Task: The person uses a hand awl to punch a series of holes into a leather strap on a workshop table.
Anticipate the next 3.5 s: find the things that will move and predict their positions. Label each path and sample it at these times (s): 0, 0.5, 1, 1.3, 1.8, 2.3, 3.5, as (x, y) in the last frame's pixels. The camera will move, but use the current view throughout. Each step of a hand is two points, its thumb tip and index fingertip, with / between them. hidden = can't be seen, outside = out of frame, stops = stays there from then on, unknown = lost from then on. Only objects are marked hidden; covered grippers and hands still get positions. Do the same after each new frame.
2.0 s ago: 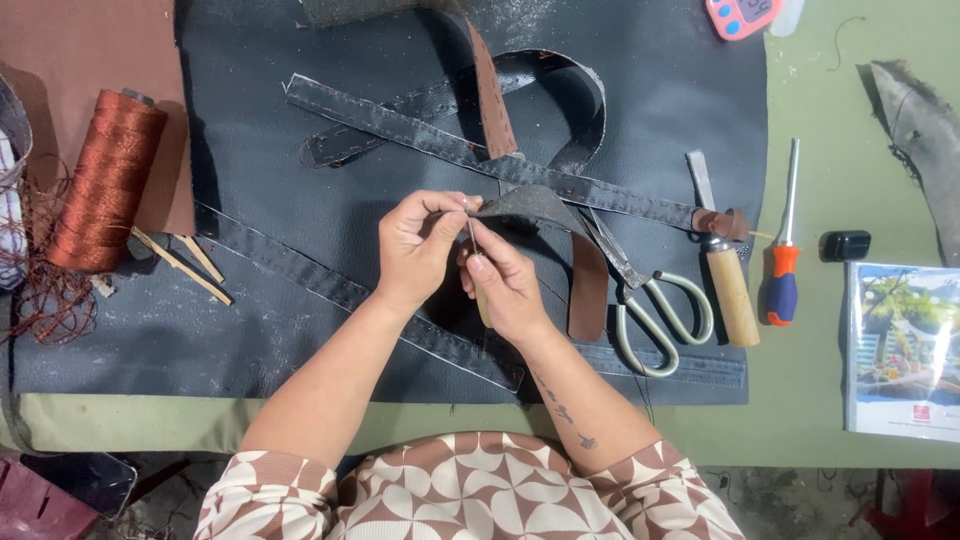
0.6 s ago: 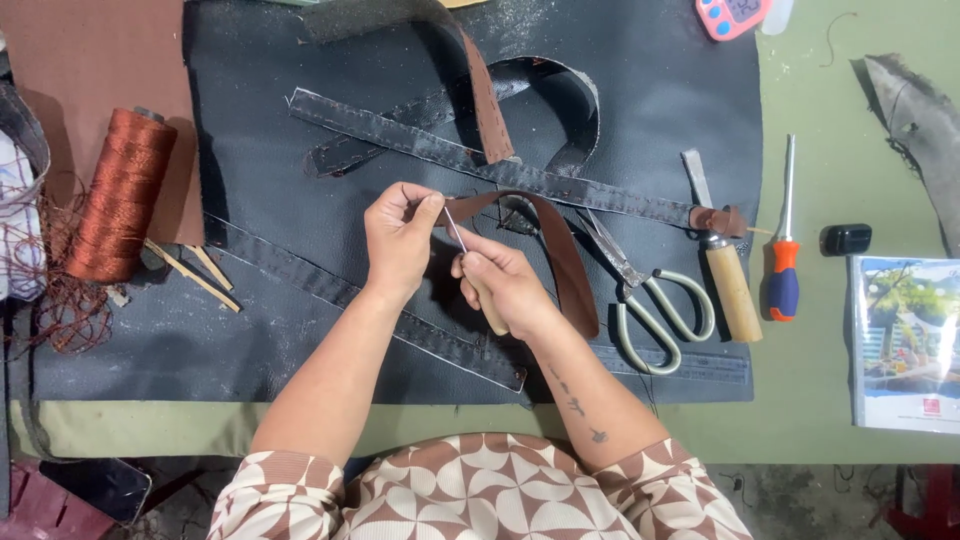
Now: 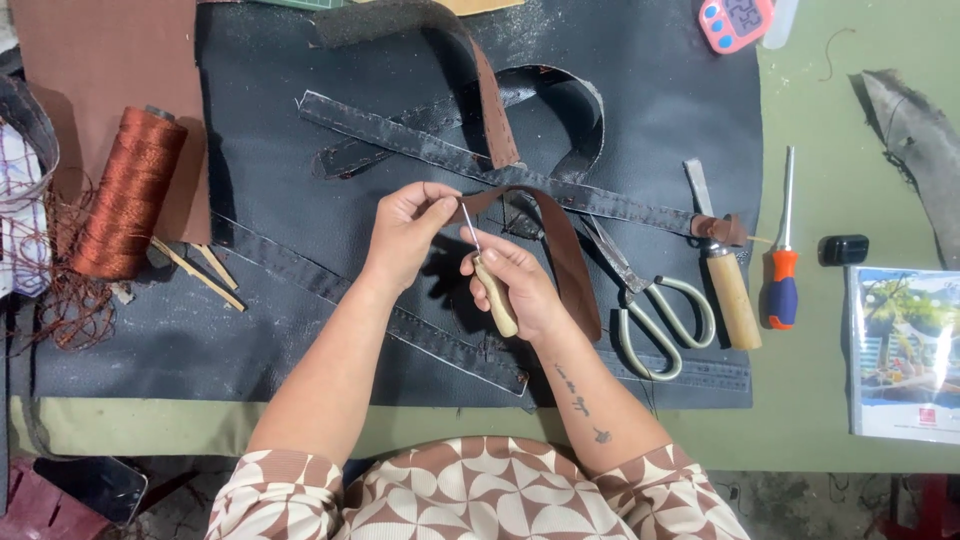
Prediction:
wooden-handled awl: (485, 270) (478, 257) (479, 269) (474, 265) (472, 252) stops
right hand: (484, 253)/(465, 230) (464, 261)/(469, 227) (482, 254)/(457, 236) (466, 263)/(459, 238) stops

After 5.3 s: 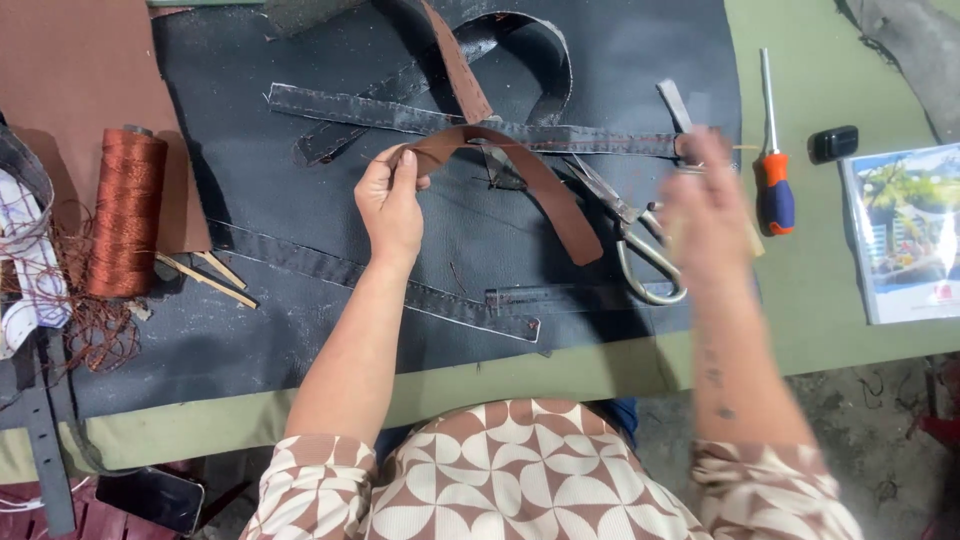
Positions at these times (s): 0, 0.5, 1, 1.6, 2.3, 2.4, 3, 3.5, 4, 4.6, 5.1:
wooden-handled awl: (678, 210) hidden hidden (516, 169) (584, 172) (585, 168) (564, 186) (594, 168) (663, 190) (619, 221) (552, 209)
short brown leather strap with grey back: (513, 152) (488, 142) (478, 155) (430, 266) (474, 242) (438, 252) (434, 257) (439, 229) (497, 214) (482, 225) (455, 219)
loose strand of brown thread: hidden hidden hidden hidden hidden hidden (407, 229) (447, 268) (528, 268) (490, 286) (437, 290)
left hand: (407, 156)/(414, 145) (396, 154)/(406, 145) (381, 147)/(380, 143) (449, 185)/(452, 151) (395, 345)/(412, 274) (328, 370)/(337, 297) (200, 327)/(170, 271) (240, 338)/(251, 310) (378, 367)/(390, 331) (285, 339)/(283, 322) (336, 338)/(332, 333)

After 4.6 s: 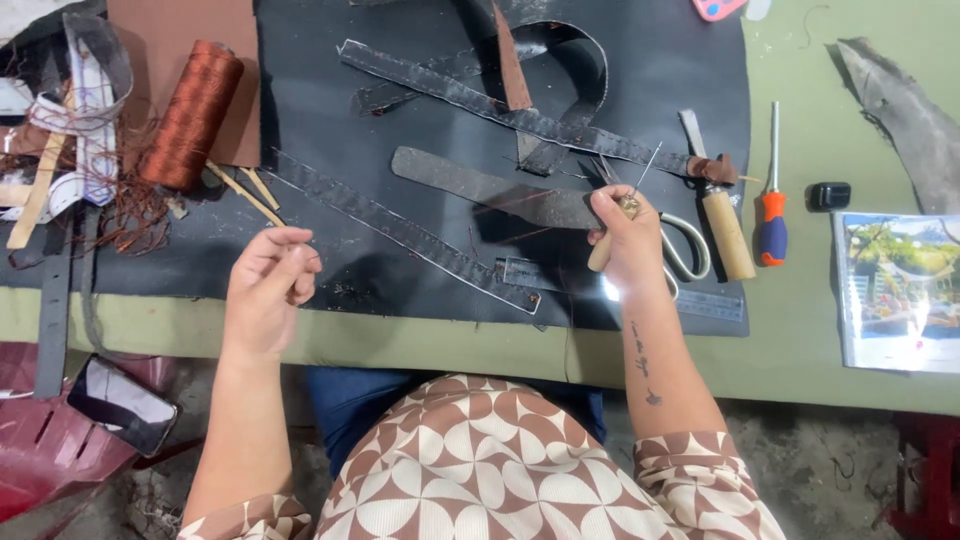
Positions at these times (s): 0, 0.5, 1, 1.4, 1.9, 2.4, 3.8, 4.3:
wooden-handled awl: (626, 208) (569, 185) (551, 233) (616, 215) (675, 204) (641, 208) (570, 212) (586, 212)
short brown leather strap with grey back: (502, 192) (480, 180) (484, 216) (530, 220) (578, 171) (550, 172) (502, 200) (505, 212)
loose strand of brown thread: (502, 237) (454, 230) (405, 224) (427, 225) (405, 227) hidden (374, 204) (374, 204)
left hand: (306, 250)/(308, 236) (353, 259)/(350, 254) (516, 251)/(497, 220) (471, 258)/(478, 257) (93, 306)/(107, 281) unknown
right hand: (594, 192)/(597, 195) (532, 189)/(538, 170) (505, 251)/(515, 194) (588, 212)/(597, 165) (640, 195)/(660, 156) (608, 201)/(625, 167) (543, 219)/(544, 204) (557, 216)/(558, 207)

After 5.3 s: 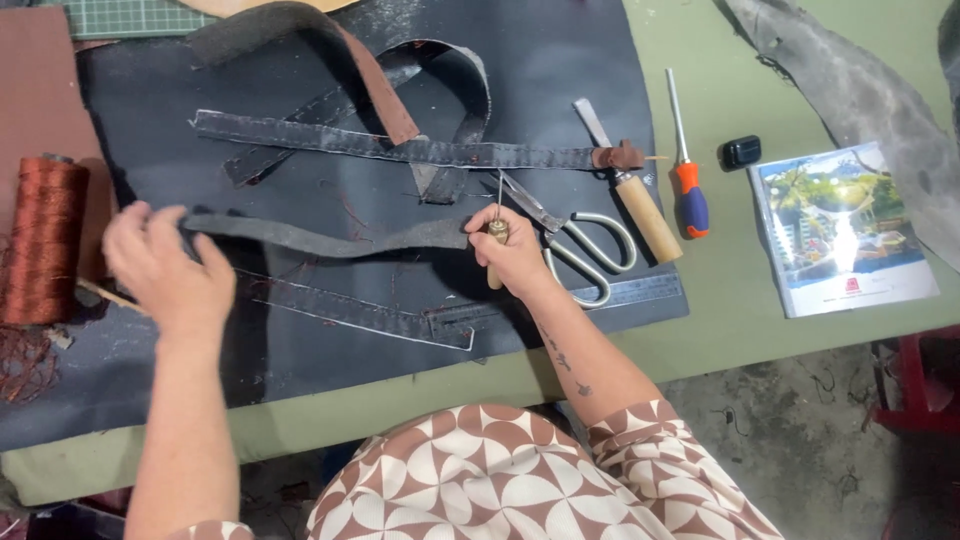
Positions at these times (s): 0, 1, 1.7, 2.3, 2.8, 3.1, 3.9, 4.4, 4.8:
wooden-handled awl: (498, 229) (497, 226) (499, 228) (491, 237) (489, 246) (489, 240) hidden hidden (459, 122)
short brown leather strap with grey back: (338, 246) (322, 217) (322, 212) (328, 238) (343, 241) (324, 238) (281, 240) stops
stitched brown leather strap: (350, 39) (350, 39) (350, 39) (350, 39) (350, 39) (350, 39) (241, 4) outside outside
long curved black leather strap: (441, 51) (441, 51) (441, 51) (441, 51) (441, 51) (441, 51) outside outside outside
left hand: (194, 240)/(178, 215) (216, 249)/(224, 246) (224, 256)/(224, 245) (176, 259)/(160, 253) (176, 260)/(174, 256) (173, 255)/(160, 253) (245, 280)/(208, 255) (293, 273)/(271, 244) (302, 271)/(294, 260)
right hand: (474, 236)/(473, 232) (473, 229)/(475, 216) (474, 226)/(476, 213) (465, 243)/(465, 230) (465, 255)/(465, 252) (467, 247)/(467, 240) outside outside (411, 146)/(422, 109)

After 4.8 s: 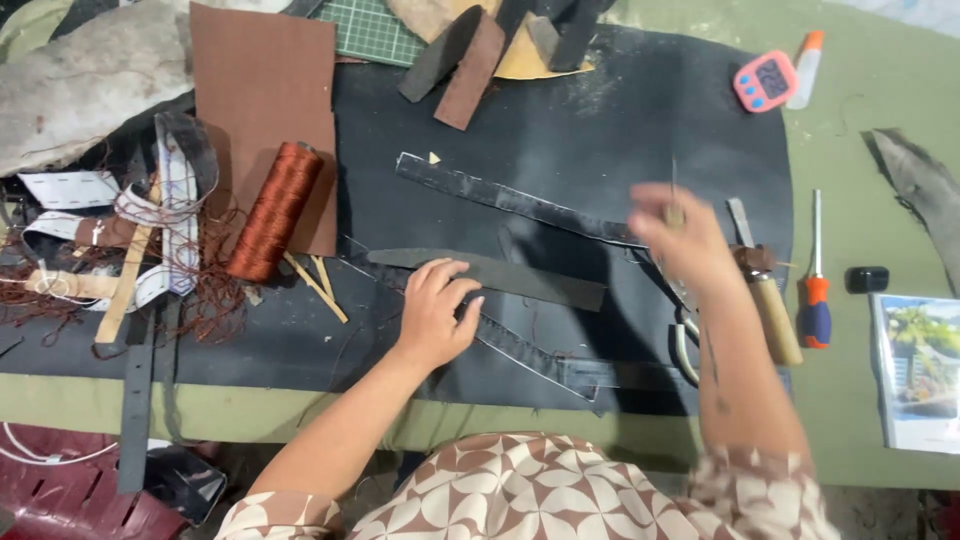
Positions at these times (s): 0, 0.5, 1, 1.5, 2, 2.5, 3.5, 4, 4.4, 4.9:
wooden-handled awl: (674, 214) (636, 349) (663, 347) (660, 250) (619, 249) (632, 247) (624, 247) (643, 246) (620, 255) (634, 256)
short brown leather strap with grey back: (487, 273) (487, 273) (487, 273) (472, 272) (463, 274) (495, 268) (495, 267) (521, 258) (586, 234) (603, 257)
left hand: (480, 299)/(476, 288) (462, 289)/(436, 257) (561, 326)/(557, 296) (587, 281)/(581, 280) (566, 309)/(554, 282) (599, 259)/(605, 247) (574, 245)/(579, 236) (595, 270)/(607, 237) (602, 237)/(605, 230) (622, 243)/(625, 243)
right hand: (625, 224)/(635, 194) (609, 361)/(620, 327) (636, 345)/(645, 326) (640, 260)/(639, 242) (597, 254)/(599, 239) (611, 248)/(603, 240) (592, 253)/(603, 238) (610, 248)/(616, 243) (586, 268)/(593, 236) (616, 273)/(601, 243)

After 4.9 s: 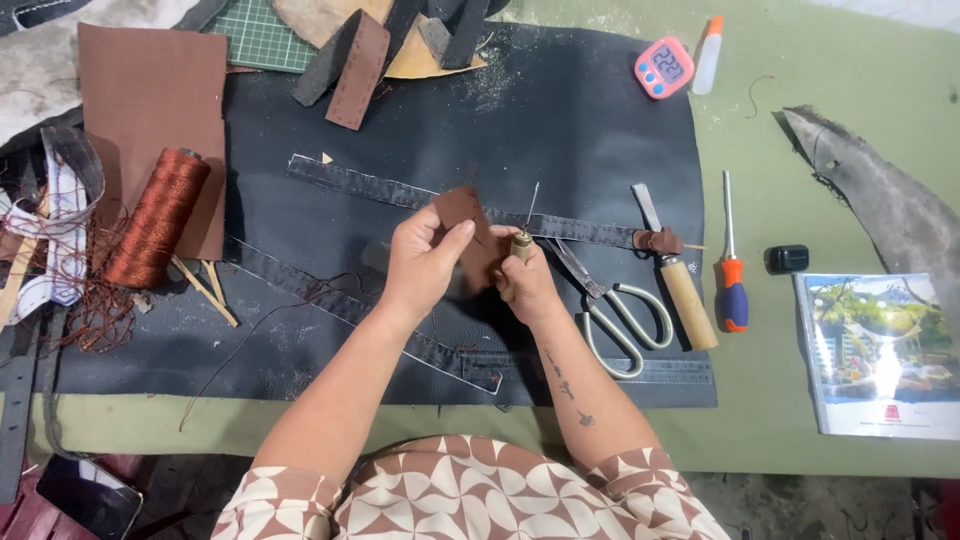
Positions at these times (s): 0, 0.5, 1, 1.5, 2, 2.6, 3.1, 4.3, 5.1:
wooden-handled awl: (522, 241) (523, 236) (578, 225) (538, 224) (529, 236) (524, 238) (544, 235) (465, 254) (468, 252)
short brown leather strap with grey back: (470, 240) (473, 261) (459, 267) (416, 218) (404, 222) (404, 234) (415, 249) (378, 216) (378, 216)
left hand: (472, 222)/(476, 222) (493, 249)/(489, 235) (404, 332)/(412, 309) (433, 226)/(428, 220) (469, 254)/(474, 223) (476, 253)/(475, 251) (485, 250)/(480, 249) (419, 207)/(429, 205) (419, 205)/(428, 196)
right hand: (500, 259)/(493, 231) (486, 247)/(508, 204) (550, 215)/(555, 213) (510, 223)/(518, 220) (502, 236)/(508, 233) (503, 237)/(508, 235) (513, 229)/(519, 231) (467, 267)/(461, 238) (466, 261)/(463, 234)

